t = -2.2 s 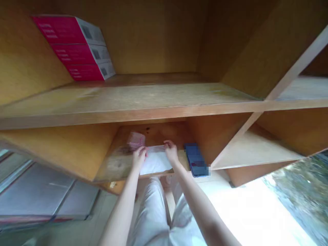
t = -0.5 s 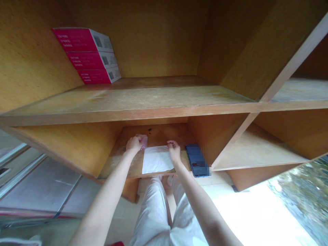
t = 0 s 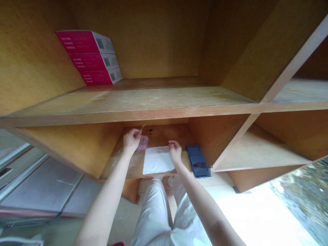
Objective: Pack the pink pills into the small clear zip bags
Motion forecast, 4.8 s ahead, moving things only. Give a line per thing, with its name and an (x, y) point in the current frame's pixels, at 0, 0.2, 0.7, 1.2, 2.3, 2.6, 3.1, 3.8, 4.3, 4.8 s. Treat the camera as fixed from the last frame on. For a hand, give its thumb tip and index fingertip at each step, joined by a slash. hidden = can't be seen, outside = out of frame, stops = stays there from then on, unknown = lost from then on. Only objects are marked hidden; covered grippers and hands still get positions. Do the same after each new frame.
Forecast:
small clear zip bag: (141, 132) (150, 137) (154, 150) (154, 153) (157, 152) (157, 152) (157, 152) (157, 153) (154, 150) (153, 150)
left hand: (141, 132)/(141, 133) (147, 135)/(147, 136) (150, 147)/(148, 145) (151, 150)/(150, 150) (156, 154)/(156, 155) (156, 154)/(155, 155) (156, 152)/(155, 155) (157, 154)/(156, 158) (148, 154)/(150, 160) (152, 155)/(154, 163)
right hand: (171, 145)/(169, 143) (172, 142)/(170, 139) (160, 149)/(159, 150) (159, 153)/(157, 150) (158, 154)/(157, 154) (159, 154)/(159, 154) (159, 155)/(156, 153) (156, 155)/(152, 154) (158, 152)/(157, 148) (159, 151)/(157, 148)

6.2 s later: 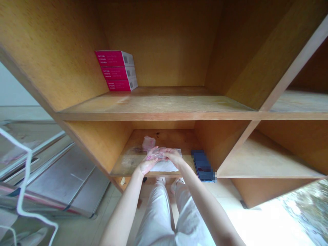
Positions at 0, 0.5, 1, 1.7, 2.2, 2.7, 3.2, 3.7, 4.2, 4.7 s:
left hand: (158, 159)/(158, 146) (155, 157)/(154, 148) (154, 156)/(153, 148) (159, 159)/(158, 150) (161, 159)/(160, 150) (165, 161)/(163, 149) (164, 159)/(162, 150) (165, 157)/(164, 148) (165, 155)/(165, 148) (163, 153)/(163, 150)
right hand: (162, 154)/(160, 152) (165, 150)/(162, 149) (169, 145)/(167, 141) (168, 147)/(164, 144) stops

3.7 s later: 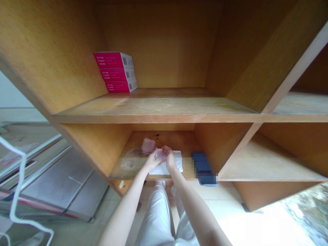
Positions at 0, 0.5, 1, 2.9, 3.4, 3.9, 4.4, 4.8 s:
left hand: (165, 159)/(163, 151) (164, 157)/(165, 150) (163, 155)/(163, 152) (162, 157)/(165, 152) (162, 161)/(164, 153) (159, 157)/(158, 149) stops

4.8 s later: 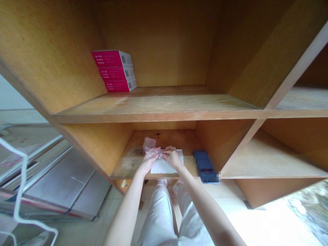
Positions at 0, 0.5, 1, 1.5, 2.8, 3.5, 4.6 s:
small clear zip bag: (155, 154) (155, 154) (156, 154) (156, 154) (160, 152) (161, 160) (161, 165)
left hand: (158, 156)/(158, 149) (158, 156)/(158, 150) (159, 157)/(159, 150) (158, 156)/(158, 150) (156, 155)/(158, 151) (158, 155)/(157, 155) (159, 157)/(159, 158)
right hand: (161, 155)/(161, 154) (160, 156)/(159, 156) (163, 156)/(161, 157) (165, 154)/(162, 156) (170, 153)/(170, 149) (169, 155)/(167, 155) (167, 155)/(165, 157)

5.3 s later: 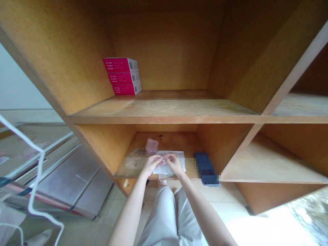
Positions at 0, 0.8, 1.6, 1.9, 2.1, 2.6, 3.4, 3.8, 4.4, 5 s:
small clear zip bag: (163, 167) (164, 167) (163, 166) (164, 164) (164, 164) (163, 164) (163, 162) (163, 161) (165, 160) (178, 141)
left hand: (163, 159)/(164, 159) (164, 159)/(164, 159) (163, 158)/(164, 159) (162, 157)/(163, 157) (161, 157)/(162, 158) (161, 156)/(163, 157) (159, 155)/(159, 155) (159, 155)/(159, 154) (157, 158)/(158, 154) (156, 157)/(156, 155)
right hand: (166, 159)/(165, 158) (166, 159)/(164, 159) (166, 158)/(164, 159) (167, 157)/(165, 158) (168, 156)/(165, 157) (169, 155)/(166, 157) (169, 157)/(168, 157) (169, 156)/(167, 157) (171, 156)/(169, 156) (180, 138)/(180, 138)

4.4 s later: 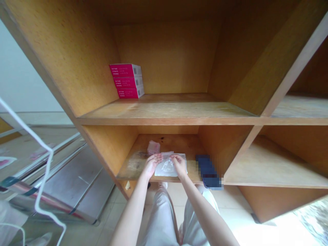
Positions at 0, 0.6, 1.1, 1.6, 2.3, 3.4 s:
small clear zip bag: (167, 162) (179, 143) (184, 146) stops
right hand: (173, 158)/(171, 158) (181, 140)/(181, 140) (186, 143)/(185, 144) unknown

